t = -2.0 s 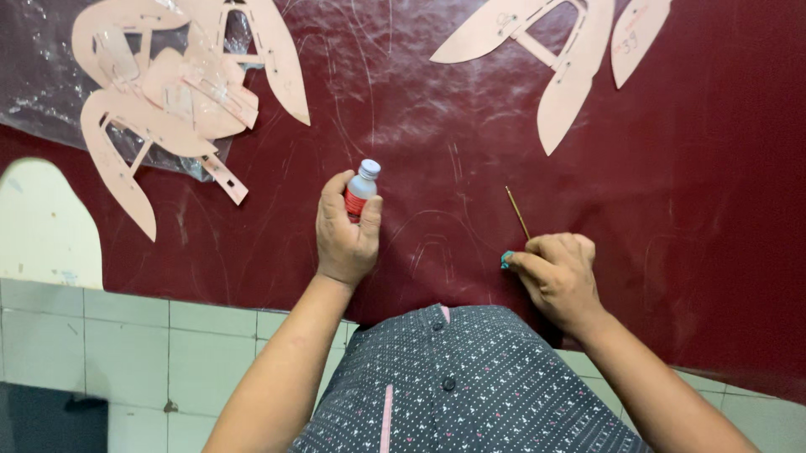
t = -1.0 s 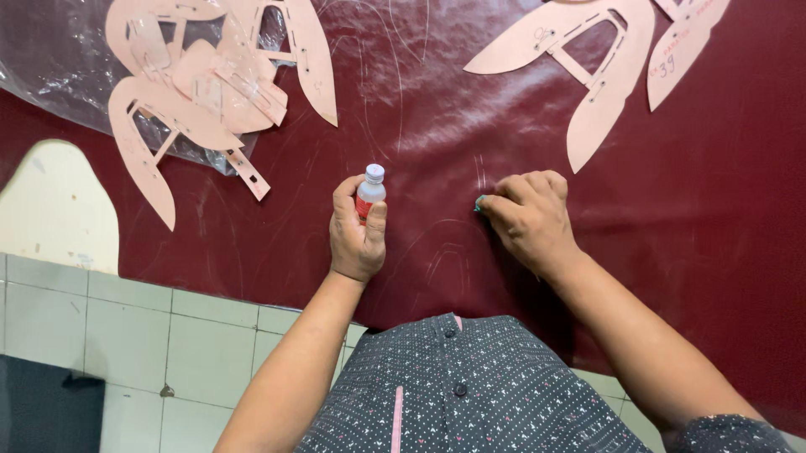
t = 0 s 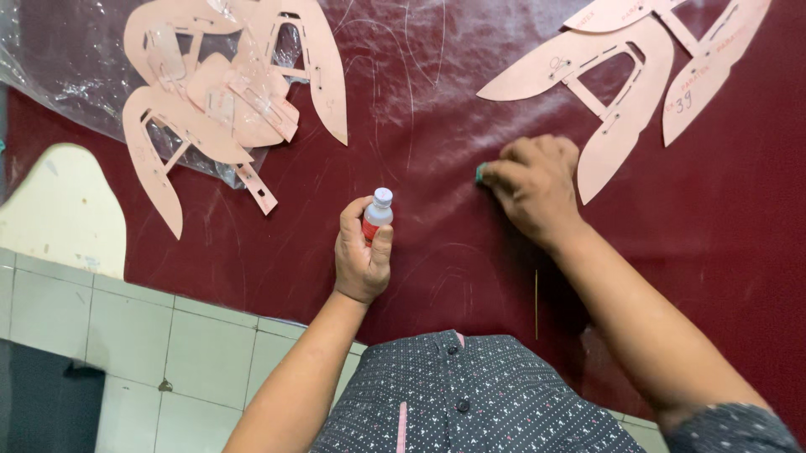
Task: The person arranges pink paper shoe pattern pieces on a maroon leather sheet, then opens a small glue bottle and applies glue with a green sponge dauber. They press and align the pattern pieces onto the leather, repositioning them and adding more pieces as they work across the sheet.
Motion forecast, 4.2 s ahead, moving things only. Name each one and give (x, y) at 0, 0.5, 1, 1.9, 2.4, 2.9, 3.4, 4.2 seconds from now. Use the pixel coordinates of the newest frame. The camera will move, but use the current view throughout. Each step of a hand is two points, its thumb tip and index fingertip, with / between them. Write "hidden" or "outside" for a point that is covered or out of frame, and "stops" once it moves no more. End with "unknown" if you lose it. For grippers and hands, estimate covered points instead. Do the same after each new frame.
crumpled green dauber: (481, 174) (484, 193) (480, 222) (502, 251) (499, 261) (498, 261) (563, 276) (501, 142)
right hand: (487, 183)/(488, 180) (496, 202)/(488, 196) (492, 228)/(482, 223) (516, 258)/(508, 252) (507, 265)/(500, 259) (507, 269)/(502, 264) (567, 284)/(568, 277) (498, 138)/(500, 133)

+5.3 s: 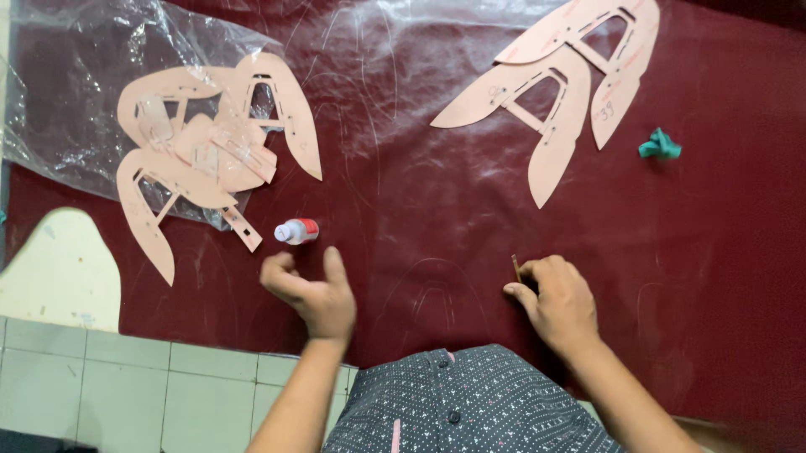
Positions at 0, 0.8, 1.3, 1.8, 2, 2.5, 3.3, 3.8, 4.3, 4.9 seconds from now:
plain pink A-shaped shoe pattern: (525, 116) (493, 174) (459, 216) (451, 231) (450, 236) stops
pink A-shaped shoe pattern with red print, marked 39: (588, 53) (588, 53) (588, 53) (588, 53) (588, 53) (588, 53) (588, 53) (588, 53) (588, 53) (464, 120)
left hand: (333, 249)/(285, 251) (425, 231)/(429, 202) (368, 277)/(363, 260) (368, 274)/(364, 262) (380, 278)/(380, 267) (379, 282)/(379, 269) (380, 282)/(378, 272) (379, 284)/(377, 273) (377, 285)/(373, 269) (381, 287)/(385, 269)
right hand: (507, 286)/(524, 275) (536, 217)/(547, 185) (507, 251)/(512, 220) (498, 266)/(505, 235) (498, 271)/(506, 240) (501, 274)/(505, 243) (503, 273)/(507, 243) (502, 274)/(506, 243) (583, 140)/(610, 119) (506, 172)/(508, 147)

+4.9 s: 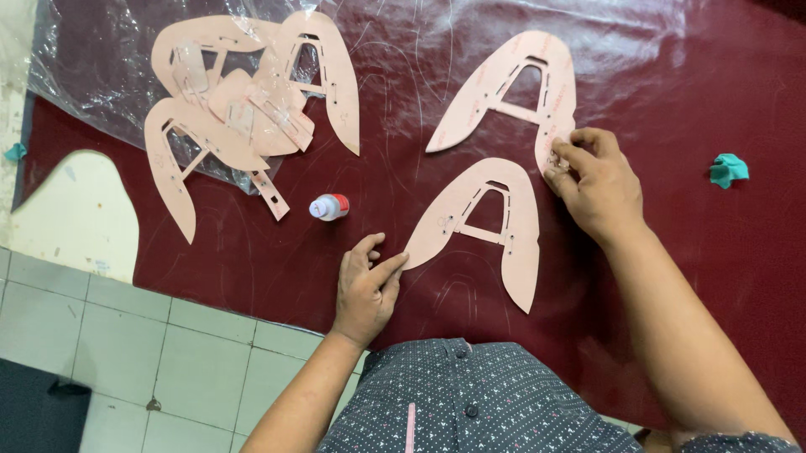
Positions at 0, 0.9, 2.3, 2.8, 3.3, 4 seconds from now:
pink A-shaped shoe pattern with red print, marked 39: (515, 111) (510, 137) stops
left hand: (399, 273)/(406, 255) (400, 273)/(406, 256) (401, 273)/(408, 257) (401, 274)/(406, 257) (383, 254)/(395, 242) (413, 255)/(422, 223)
right hand: (545, 171)/(551, 145) (547, 195)/(555, 170) (543, 192)/(547, 165) (517, 236)/(527, 204) (517, 233)/(527, 197) (516, 233)/(532, 196)

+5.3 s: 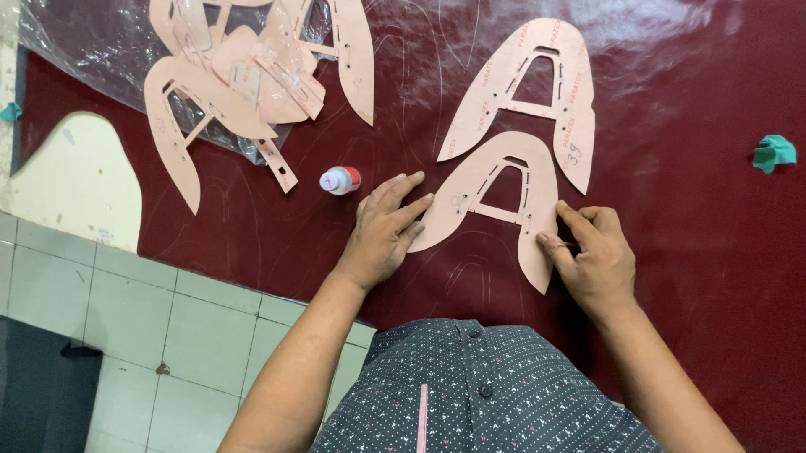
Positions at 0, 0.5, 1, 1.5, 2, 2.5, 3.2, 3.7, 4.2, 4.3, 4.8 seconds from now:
left hand: (422, 227)/(433, 200) (410, 221)/(432, 201) (422, 226)/(432, 202) (420, 228)/(432, 201) (413, 230)/(442, 206) (413, 232)/(445, 212) (431, 228)/(457, 177) (428, 220)/(448, 163) stops
right hand: (539, 237)/(560, 207) (539, 236)/(561, 206) (541, 236)/(560, 206) (540, 237)/(559, 206) (538, 237)/(558, 207) (538, 237)/(557, 208) (565, 177)/(578, 153) (570, 177)/(579, 155) (573, 172)/(582, 147) stops

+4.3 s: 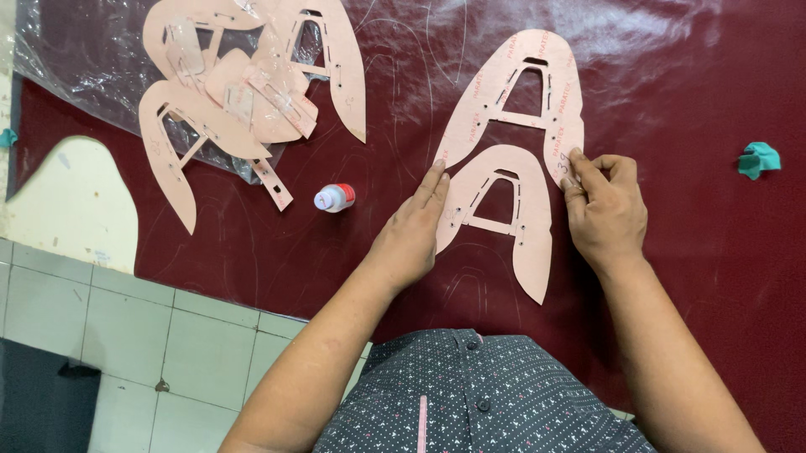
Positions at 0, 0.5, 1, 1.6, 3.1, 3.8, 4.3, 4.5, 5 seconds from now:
left hand: (420, 233)/(443, 176) (419, 233)/(443, 177) (421, 232)/(443, 175) (440, 237)/(462, 211) (421, 227)/(430, 202) (421, 229)/(431, 204) (429, 243)/(429, 205) stops
right hand: (565, 182)/(573, 156) (565, 181)/(574, 155) (565, 179)/(573, 153) (564, 179)/(573, 153) (542, 221)/(554, 199) stops

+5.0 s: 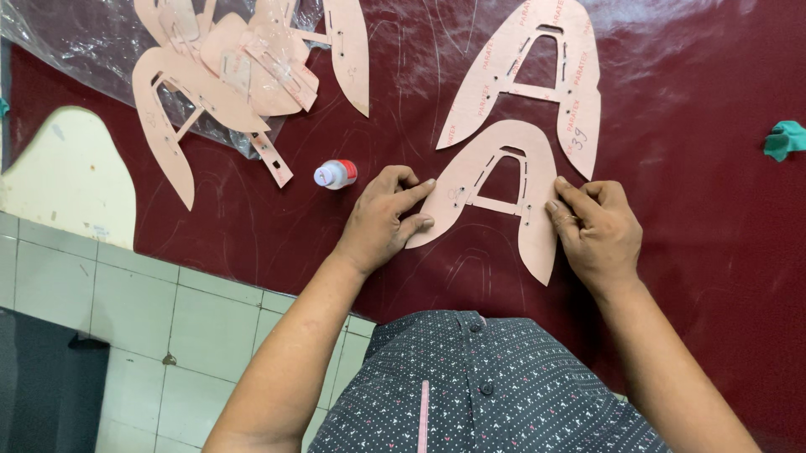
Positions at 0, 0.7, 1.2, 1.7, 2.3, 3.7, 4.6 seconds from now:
left hand: (431, 224)/(432, 185) (429, 217)/(434, 187) (422, 218)/(446, 196) (425, 220)/(447, 168) (420, 216)/(446, 161) (423, 214)/(447, 160) (478, 228)/(467, 196)
right hand: (548, 204)/(559, 182) (549, 203)/(559, 182) (553, 199)/(561, 181) (573, 164)/(583, 140) (575, 164)/(584, 141) (578, 163)/(584, 140) (566, 165)/(552, 156)

